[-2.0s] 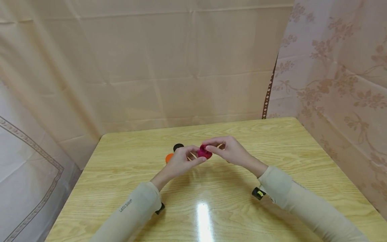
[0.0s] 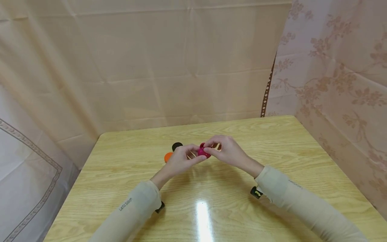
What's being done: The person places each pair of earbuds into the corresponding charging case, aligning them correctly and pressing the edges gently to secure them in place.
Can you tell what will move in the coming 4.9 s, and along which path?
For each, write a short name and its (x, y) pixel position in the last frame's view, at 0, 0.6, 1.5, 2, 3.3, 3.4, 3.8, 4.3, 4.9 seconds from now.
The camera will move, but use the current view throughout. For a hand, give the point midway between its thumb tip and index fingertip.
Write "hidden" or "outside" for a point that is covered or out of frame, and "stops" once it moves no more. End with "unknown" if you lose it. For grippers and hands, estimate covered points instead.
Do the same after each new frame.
magenta earbud charging case: (204, 151) (205, 151) (205, 153) (205, 153) (205, 153) (206, 153) (207, 152) (211, 147) (220, 136)
left hand: (205, 156) (205, 157) (205, 158) (206, 158) (206, 158) (206, 157) (208, 157) (212, 151) (219, 138)
right hand: (205, 150) (209, 144) (208, 149) (209, 149) (209, 155) (210, 155) (210, 154) (216, 148) (224, 135)

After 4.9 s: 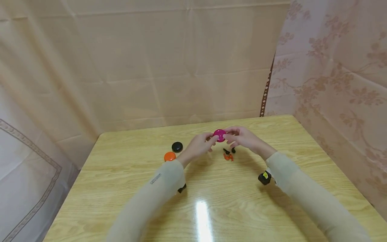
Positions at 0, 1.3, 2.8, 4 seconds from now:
left hand: (219, 138) (220, 135) (219, 136) (181, 143)
right hand: (223, 134) (226, 134) (229, 133) (191, 141)

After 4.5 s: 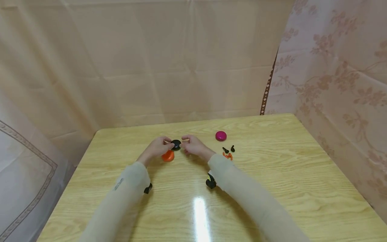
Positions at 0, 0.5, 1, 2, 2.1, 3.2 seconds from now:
black earbud charging case: (175, 145) (176, 145) (176, 146) (177, 145) (177, 145) (187, 135)
left hand: (173, 143) (174, 143) (175, 144) (176, 145) (177, 145) (188, 132)
right hand: (181, 142) (179, 144) (180, 143) (180, 144) (180, 144) (190, 135)

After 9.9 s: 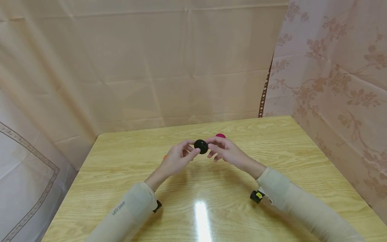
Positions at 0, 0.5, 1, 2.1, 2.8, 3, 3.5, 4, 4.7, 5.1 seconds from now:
left hand: (200, 148) (200, 145) (200, 149) (201, 153) (199, 153) (200, 153) stops

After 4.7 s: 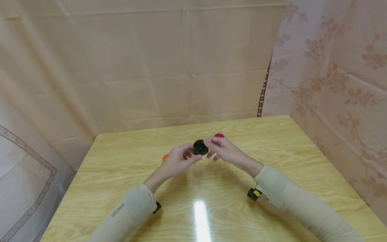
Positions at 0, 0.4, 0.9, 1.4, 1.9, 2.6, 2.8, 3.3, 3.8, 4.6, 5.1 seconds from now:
right hand: (204, 144) (206, 141) (212, 138) (223, 138) (227, 147) (231, 154) (231, 154) (232, 155) (232, 153) (227, 153) (221, 154)

